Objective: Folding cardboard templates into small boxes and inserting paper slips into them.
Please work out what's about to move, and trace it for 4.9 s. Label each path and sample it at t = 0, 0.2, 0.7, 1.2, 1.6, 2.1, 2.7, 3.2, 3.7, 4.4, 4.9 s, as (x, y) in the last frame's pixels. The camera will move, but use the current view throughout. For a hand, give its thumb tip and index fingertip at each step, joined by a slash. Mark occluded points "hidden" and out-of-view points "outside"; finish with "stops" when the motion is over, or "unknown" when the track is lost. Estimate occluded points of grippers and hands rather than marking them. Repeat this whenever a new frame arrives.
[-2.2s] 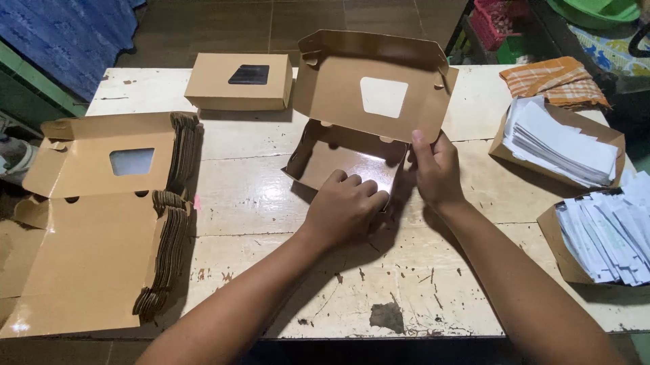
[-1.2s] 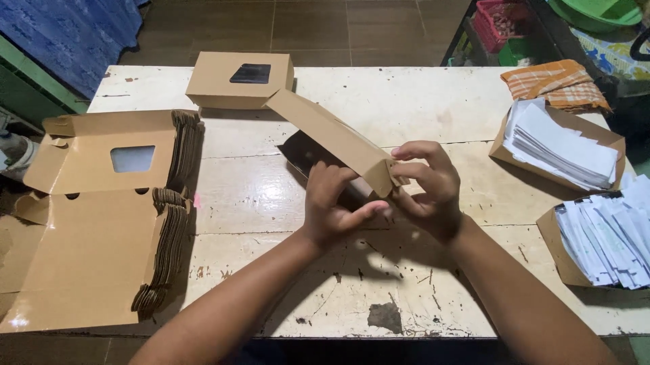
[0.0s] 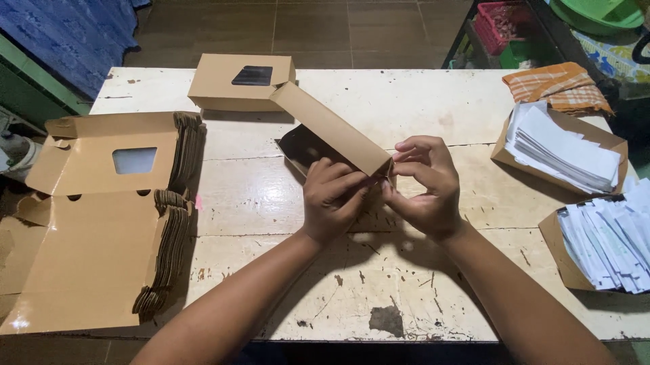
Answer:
brown cardboard box with window lid: (332, 142) (331, 140) (332, 138) (334, 137) (333, 136) (335, 139) (363, 156) (394, 168) (384, 168) (426, 155) (418, 150)
left hand: (371, 179)/(369, 181) (368, 176)/(368, 179) (365, 174)/(361, 174) (367, 176)/(364, 181) (367, 177)/(364, 177) (371, 183)/(375, 179) (361, 182)/(359, 160) (330, 146)/(305, 121) (323, 156)/(314, 148) (361, 175)/(362, 174) (360, 176)/(360, 169)
right hand: (379, 179)/(390, 176) (374, 184)/(384, 177) (373, 185)/(387, 177) (369, 184)/(384, 177) (373, 180)/(383, 169) (376, 178)/(391, 168) (406, 168)/(428, 152) (475, 124)/(485, 104) (443, 151)/(470, 105) (377, 184)/(380, 188) (384, 181)/(386, 179)

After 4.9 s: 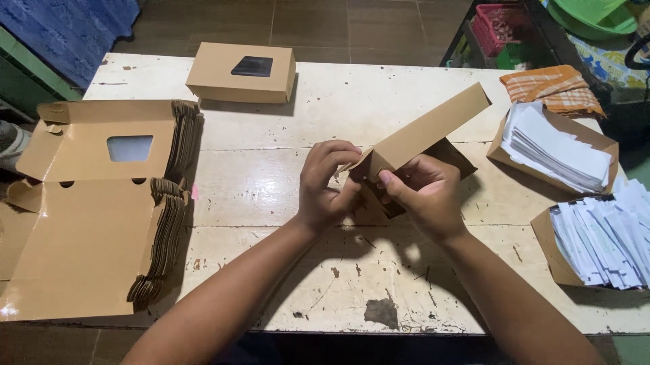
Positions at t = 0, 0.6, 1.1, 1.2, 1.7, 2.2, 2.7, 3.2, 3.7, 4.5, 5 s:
brown cardboard box with window lid: (418, 144) (419, 139) (421, 141) (421, 139) (420, 139) (423, 140) (427, 139) (422, 136) (425, 137) (371, 138) (378, 151)
left hand: (360, 169)/(360, 162) (364, 165)/(362, 162) (364, 172)/(363, 165) (365, 173)/(361, 168) (369, 170)/(360, 166) (367, 170)/(362, 166) (371, 172)/(361, 167) (377, 177)/(367, 169) (382, 181)/(381, 160) (320, 120)/(329, 109) (331, 158)/(340, 134)
right hand: (383, 175)/(385, 173) (386, 164)/(387, 165) (382, 165)/(383, 172) (382, 167)/(383, 177) (382, 166)/(382, 180) (377, 165)/(379, 172) (384, 165)/(384, 169) (383, 167)/(384, 176) (383, 161)/(392, 173) (428, 129)/(442, 101) (394, 168)/(399, 129)

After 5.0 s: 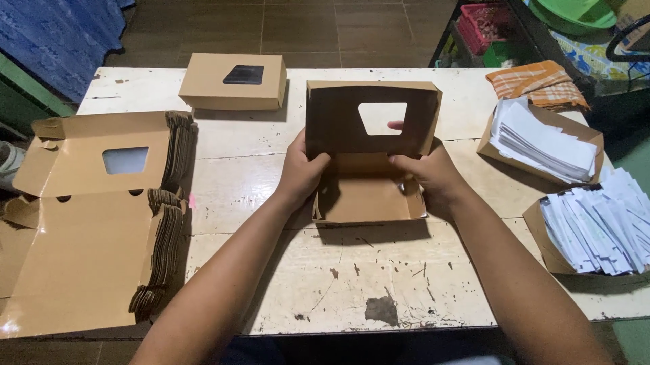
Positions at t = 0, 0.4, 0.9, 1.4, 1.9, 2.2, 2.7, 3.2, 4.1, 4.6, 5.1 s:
white paper slip: hidden hidden hidden hidden (516, 128) (510, 125) (523, 97) (356, 205) (387, 198) (370, 202) (349, 208)
left hand: (325, 161)/(333, 137) (328, 159)/(334, 139) (322, 155)/(328, 145) (320, 165)/(327, 161) (325, 158)/(320, 165) (324, 157)/(320, 165) (322, 161)/(329, 157) (331, 156)/(336, 143) (330, 156)/(338, 150) (324, 161)/(332, 146) (324, 159)/(327, 146)
right hand: (387, 168)/(390, 130) (398, 160)/(389, 130) (394, 145)/(398, 125) (580, 92)/(576, 85) (547, 135)/(535, 144) (531, 139)/(527, 150) (554, 98)/(553, 97) (362, 206)/(361, 204) (321, 234)/(343, 225) (329, 243)/(337, 226) (588, 203)/(586, 199)

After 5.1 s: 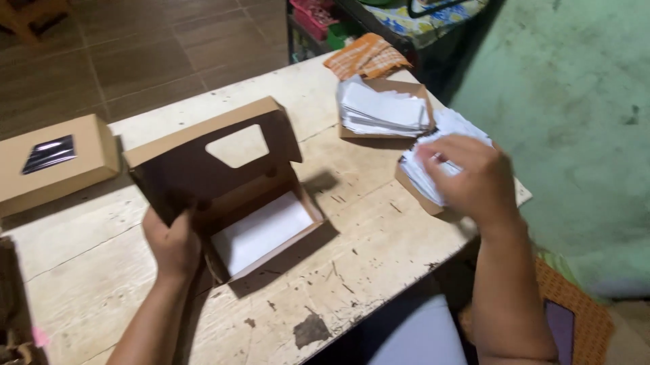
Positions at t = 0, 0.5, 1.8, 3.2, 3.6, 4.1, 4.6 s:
brown cardboard box with window lid: (229, 188) (224, 189) (249, 180) (237, 175) (225, 170) stops
narrow white paper packet: hidden (460, 153) (245, 255) (243, 210) hidden hidden hidden
left hand: (192, 208)/(190, 193) (189, 203)/(193, 198) (196, 208)/(200, 195) (190, 189)/(169, 176) (184, 187)/(152, 167) (207, 206)/(153, 158) (227, 206)/(168, 160)
right hand: (425, 153)/(421, 151) (463, 154)/(465, 159) (247, 251)/(252, 245) (293, 196)/(281, 170) (289, 185)/(288, 164) (290, 182)/(266, 139) (281, 198)/(278, 153)

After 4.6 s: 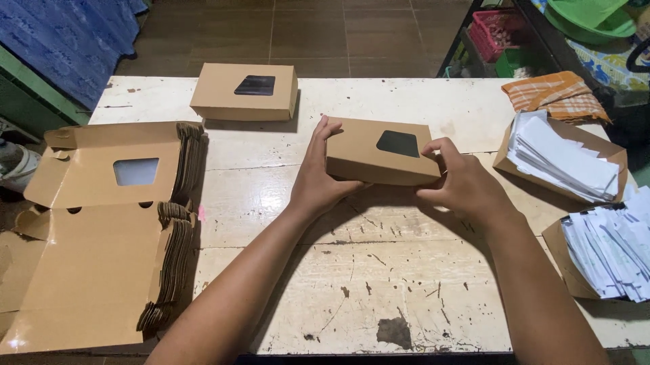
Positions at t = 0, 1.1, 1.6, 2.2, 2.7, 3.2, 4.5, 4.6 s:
brown cardboard box with window lid: (380, 152) (407, 164) (415, 163) (418, 163) (423, 166) (418, 165) (387, 175) (388, 176)
left hand: (370, 184)/(343, 124) (351, 193)/(368, 145) (359, 184)/(358, 131) (364, 184)/(367, 147) (363, 198)/(374, 150) (370, 182)/(378, 152) (340, 175)/(336, 144) (339, 175)/(336, 143)
right hand: (413, 199)/(429, 157) (389, 206)/(390, 156) (397, 202)/(399, 153) (396, 204)/(399, 155) (388, 207)/(390, 153) (374, 209)/(384, 159) (447, 152)/(446, 143) (449, 152)/(446, 138)

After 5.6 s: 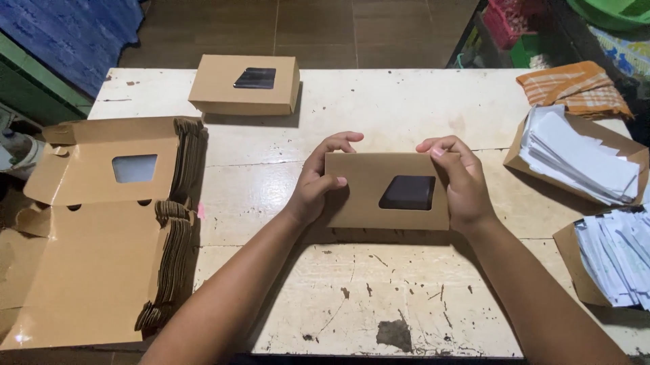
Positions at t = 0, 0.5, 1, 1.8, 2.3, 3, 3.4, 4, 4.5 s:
brown cardboard box with window lid: (386, 191) (386, 190) (389, 194) (306, 110) (229, 54) (227, 61) stops
left hand: (343, 181)/(350, 156) (345, 178)/(351, 152) (341, 163)/(351, 147) (335, 156)/(337, 127) (318, 184)/(311, 167) (335, 168)/(340, 156) (345, 185)/(343, 157) (123, 130)/(137, 112) (154, 147)/(151, 122)
right hand: (435, 150)/(430, 158) (422, 154)/(427, 146) (385, 243)/(376, 168) (314, 170)/(293, 80) (219, 88)/(207, 28) (335, 173)/(341, 142) (349, 171)/(345, 150) (351, 172)/(351, 153) (354, 172)/(353, 154)

